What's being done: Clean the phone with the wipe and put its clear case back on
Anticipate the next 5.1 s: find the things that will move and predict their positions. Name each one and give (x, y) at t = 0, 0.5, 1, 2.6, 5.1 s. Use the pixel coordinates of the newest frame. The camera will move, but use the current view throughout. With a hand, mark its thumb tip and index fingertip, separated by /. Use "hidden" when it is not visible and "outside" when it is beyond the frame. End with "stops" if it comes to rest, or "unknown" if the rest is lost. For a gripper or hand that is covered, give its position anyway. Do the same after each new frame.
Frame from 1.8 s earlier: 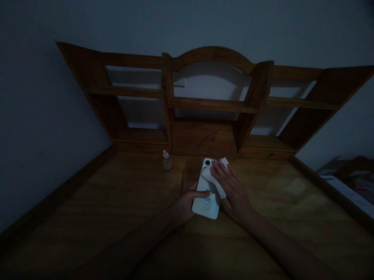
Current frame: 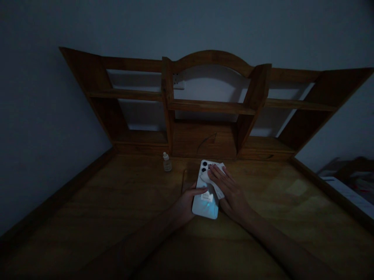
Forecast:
white wipe: (214, 180) (206, 190) (201, 202) (223, 175) (215, 177)
left hand: (208, 183)/(213, 178) (198, 170)/(212, 173) (193, 172)/(204, 185) (201, 175)/(213, 178) unknown
right hand: (219, 193)/(208, 174) (217, 202)/(201, 179) (210, 212)/(191, 194) (225, 183)/(219, 166) (219, 188)/(210, 171)

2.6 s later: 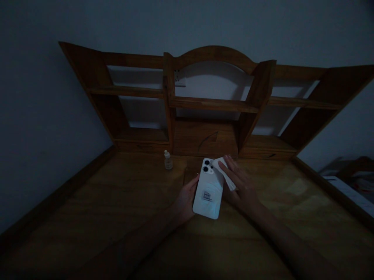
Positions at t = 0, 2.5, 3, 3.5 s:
white wipe: (225, 173) (217, 175) (217, 176) (208, 185)
right hand: (227, 182)/(221, 165) (221, 187)/(212, 170) (221, 188)/(211, 170) (218, 197)/(203, 179)

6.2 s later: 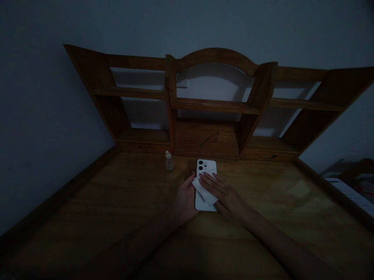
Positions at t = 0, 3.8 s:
white wipe: (206, 189) (210, 182)

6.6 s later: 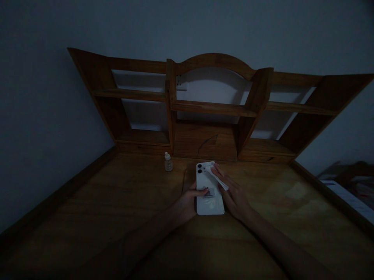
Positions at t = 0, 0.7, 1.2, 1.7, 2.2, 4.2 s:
white smartphone: (209, 189) (209, 189) (208, 189) (206, 189) (207, 187) (204, 183)
white wipe: (218, 177) (218, 176) (217, 176) (218, 176) (216, 177) (199, 201)
left hand: (210, 190)/(210, 177) (201, 174)/(216, 177) (202, 175)/(214, 176) (201, 173)/(214, 173) (198, 174)/(211, 175) (194, 175)/(207, 178)
right hand: (220, 187)/(214, 170) (221, 185)/(217, 168) (221, 186)/(216, 168) (221, 186)/(216, 169) (219, 187)/(213, 170) (202, 210)/(193, 195)

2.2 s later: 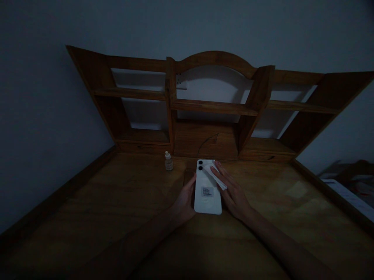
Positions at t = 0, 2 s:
white wipe: (216, 177) (199, 201)
right hand: (220, 187)/(214, 169) (202, 209)/(194, 195)

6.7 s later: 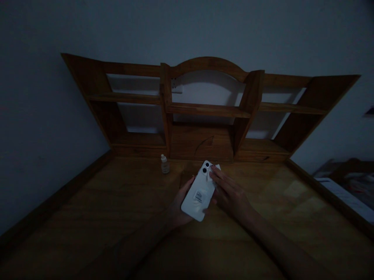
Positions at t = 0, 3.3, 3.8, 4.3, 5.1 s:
white smartphone: (200, 191) (200, 198) (205, 191) (223, 178) (228, 174)
white wipe: (215, 172) (147, 193) stops
clear phone case: hidden (180, 194) (180, 194) (180, 194) (202, 184)
right hand: (217, 188)/(211, 175) (208, 193)/(204, 186) (207, 191)/(209, 182) (222, 176)/(222, 172) (230, 170)/(227, 167)

